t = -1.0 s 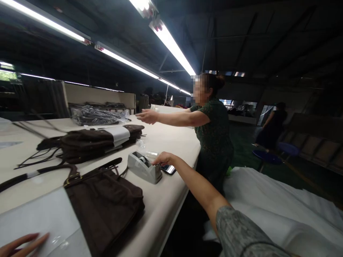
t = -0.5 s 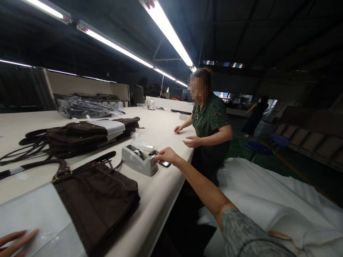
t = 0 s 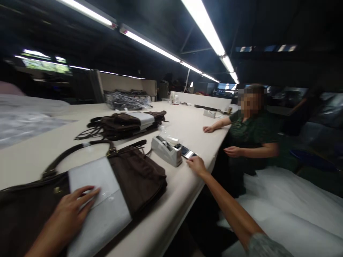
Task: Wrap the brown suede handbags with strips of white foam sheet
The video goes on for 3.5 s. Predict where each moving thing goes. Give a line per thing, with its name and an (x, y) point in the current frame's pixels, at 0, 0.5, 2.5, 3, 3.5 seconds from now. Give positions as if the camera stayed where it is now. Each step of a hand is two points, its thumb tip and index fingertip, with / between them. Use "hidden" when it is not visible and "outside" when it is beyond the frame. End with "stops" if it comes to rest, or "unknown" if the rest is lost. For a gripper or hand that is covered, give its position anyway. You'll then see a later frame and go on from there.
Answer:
piece of clear tape: (185, 160) (91, 200) hidden hidden hidden
piece of clear tape: hidden hidden (171, 141) (173, 140) (185, 161)
left hand: (94, 197)/(103, 191) (86, 205)/(96, 193) unknown
right hand: (185, 162)/(186, 166) (89, 199)/(89, 204) (172, 145)/(175, 149) (177, 145)/(179, 148) (184, 161)/(184, 165)

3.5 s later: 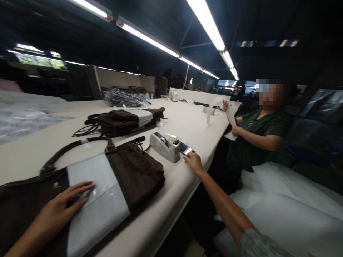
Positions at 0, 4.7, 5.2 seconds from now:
brown suede handbag with white foam band: (92, 194) (69, 119) (88, 85)
right hand: (182, 157)/(182, 161) (129, 121)/(128, 124) (140, 93)/(137, 100)

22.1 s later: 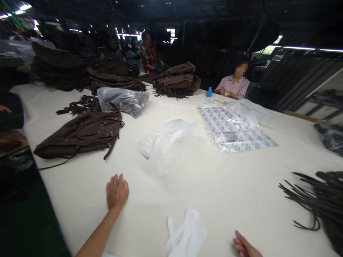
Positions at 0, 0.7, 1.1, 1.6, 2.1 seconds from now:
bunch of small white foam strips: (186, 234) (186, 234) (186, 234) (189, 237) outside
left hand: (124, 181)/(122, 175) (126, 182)/(125, 175) (150, 196)/(146, 193) (197, 236)/(182, 215) outside
right hand: (235, 232)/(236, 240) (235, 229)/(234, 237) (237, 229)/(236, 236) (241, 234)/(237, 240) outside

